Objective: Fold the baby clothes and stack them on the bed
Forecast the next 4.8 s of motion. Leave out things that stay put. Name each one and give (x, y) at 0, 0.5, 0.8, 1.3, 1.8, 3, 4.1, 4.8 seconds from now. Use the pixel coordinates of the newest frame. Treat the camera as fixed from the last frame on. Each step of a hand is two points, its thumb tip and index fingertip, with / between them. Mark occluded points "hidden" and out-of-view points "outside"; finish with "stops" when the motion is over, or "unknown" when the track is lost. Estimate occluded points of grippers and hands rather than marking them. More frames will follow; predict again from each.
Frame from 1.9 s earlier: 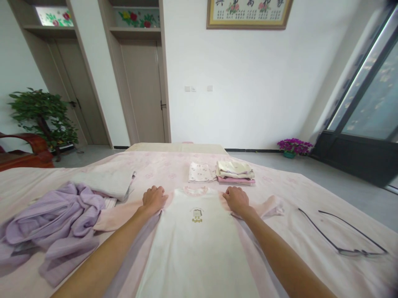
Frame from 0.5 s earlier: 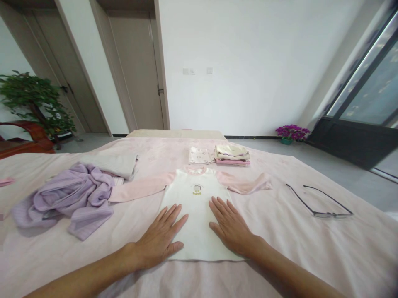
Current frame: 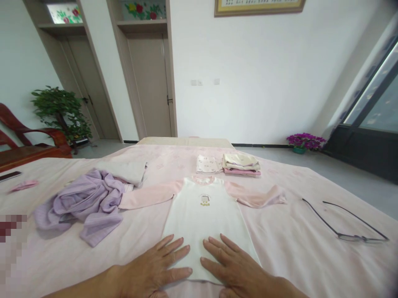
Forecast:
white baby shirt with pink sleeves: (206, 215) (206, 215) (206, 215) (206, 215) (206, 215) (204, 206) (210, 210) (211, 211)
left hand: outside/(194, 274) (141, 194)/(146, 192) (131, 192)/(134, 190) (177, 200)/(179, 191) (172, 200)/(177, 192) (182, 198)/(186, 194) (183, 242)/(186, 240) (193, 211)/(198, 201)
right hand: outside/(201, 261) (185, 276)/(171, 259) (186, 253)/(179, 225) (181, 209)/(178, 199) (182, 208)/(178, 213) (180, 201)/(176, 198) (224, 171)/(224, 168) (216, 177)/(214, 176)

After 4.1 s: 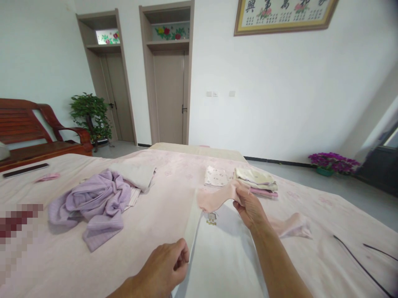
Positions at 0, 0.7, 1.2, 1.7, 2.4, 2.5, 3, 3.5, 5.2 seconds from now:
white baby shirt with pink sleeves: (216, 233) (218, 234) (217, 224) (216, 227) (215, 226) (215, 226) (218, 229) (217, 227) (223, 241)
left hand: (183, 267)/(187, 266) (197, 230)/(204, 219) (194, 195)/(198, 196) (197, 195)/(198, 193) (195, 193)/(196, 190) (198, 194)/(201, 192) (211, 209)/(207, 197) (210, 228)/(208, 212) (212, 195)/(210, 194)
right hand: (236, 189)/(236, 186) (226, 195)/(224, 193) (207, 256)/(199, 258) (197, 269)/(195, 269) (188, 269)/(193, 271) (191, 266)/(191, 264) (180, 294)/(188, 293) (217, 264)/(213, 234) (257, 270)/(253, 243)

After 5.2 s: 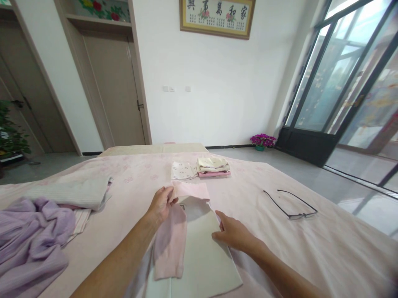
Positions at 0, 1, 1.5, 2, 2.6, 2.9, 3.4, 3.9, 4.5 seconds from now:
white baby shirt with pink sleeves: (190, 225) (181, 229) (182, 219) stops
left hand: (174, 188)/(173, 187) (174, 193)/(177, 188) (199, 238)/(207, 237) (205, 252)/(205, 249) (199, 261)/(202, 259) (205, 264)/(206, 259) (197, 234)/(190, 210) (206, 241)/(198, 215) (206, 240)/(197, 216)
right hand: (217, 236)/(214, 216) (204, 204)/(202, 199) (191, 182)/(193, 182) (194, 185)/(194, 188) (194, 187)/(195, 187) (193, 187)/(196, 187) (192, 186)/(196, 187) (192, 186)/(196, 187) (193, 197)/(190, 197)

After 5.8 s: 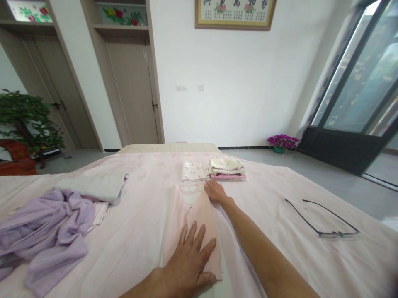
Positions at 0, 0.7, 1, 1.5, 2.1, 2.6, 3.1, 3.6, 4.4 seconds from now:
white baby shirt with pink sleeves: (193, 221) (186, 226) (186, 226) (186, 226) (187, 229) (187, 231) (189, 224) (189, 215) (189, 215)
left hand: (215, 282)/(216, 243) (176, 246)/(183, 228) (182, 204)/(179, 190) (167, 223)/(174, 215) (159, 264)/(168, 259) (163, 266)/(172, 258) unknown
right hand: (206, 187)/(205, 183) (193, 258)/(185, 229) (193, 263)/(185, 232) (213, 247)/(204, 243) (215, 259)/(208, 262) (218, 264)/(204, 258) (213, 232)/(209, 241) (213, 217)/(212, 208) (216, 214)/(216, 214)

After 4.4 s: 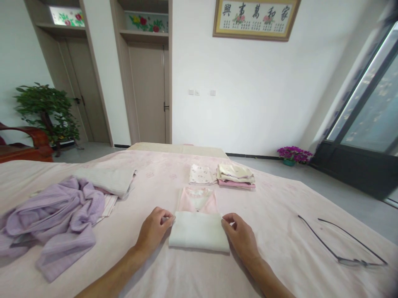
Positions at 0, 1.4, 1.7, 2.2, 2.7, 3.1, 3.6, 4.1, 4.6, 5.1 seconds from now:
left hand: (173, 217)/(172, 219) (179, 211)/(178, 209) (180, 215)/(180, 212) (178, 210)/(178, 213) (179, 211)/(178, 213) (178, 209)/(178, 212) (184, 218)/(183, 209) (181, 218)/(184, 215) (181, 214)/(179, 216) (180, 215)/(180, 216)
right hand: (225, 221)/(224, 221) (222, 222)/(218, 214) (221, 223)/(214, 214) (218, 219)/(219, 222) (219, 219)/(221, 224) (218, 219)/(220, 221) (218, 218)/(216, 213) (218, 217)/(214, 215) (217, 221)/(216, 216) (219, 224)/(218, 219)

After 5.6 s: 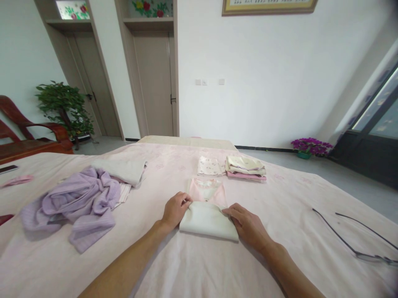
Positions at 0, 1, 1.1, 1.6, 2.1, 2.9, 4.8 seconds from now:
white baby shirt with pink sleeves: (207, 209) (208, 208) (207, 208) (209, 207) (209, 204) (206, 196) (208, 198)
left hand: (189, 202)/(192, 203) (179, 226)/(194, 212) (181, 225)/(195, 212) (185, 219)/(193, 212) (188, 217)/(194, 212) (193, 190)/(189, 195) (193, 191)/(190, 194)
right hand: (233, 217)/(222, 213) (238, 225)/(221, 213) (237, 225)/(222, 214) (233, 225)/(223, 212) (237, 217)/(227, 214) (223, 189)/(225, 200) (229, 199)/(232, 205)

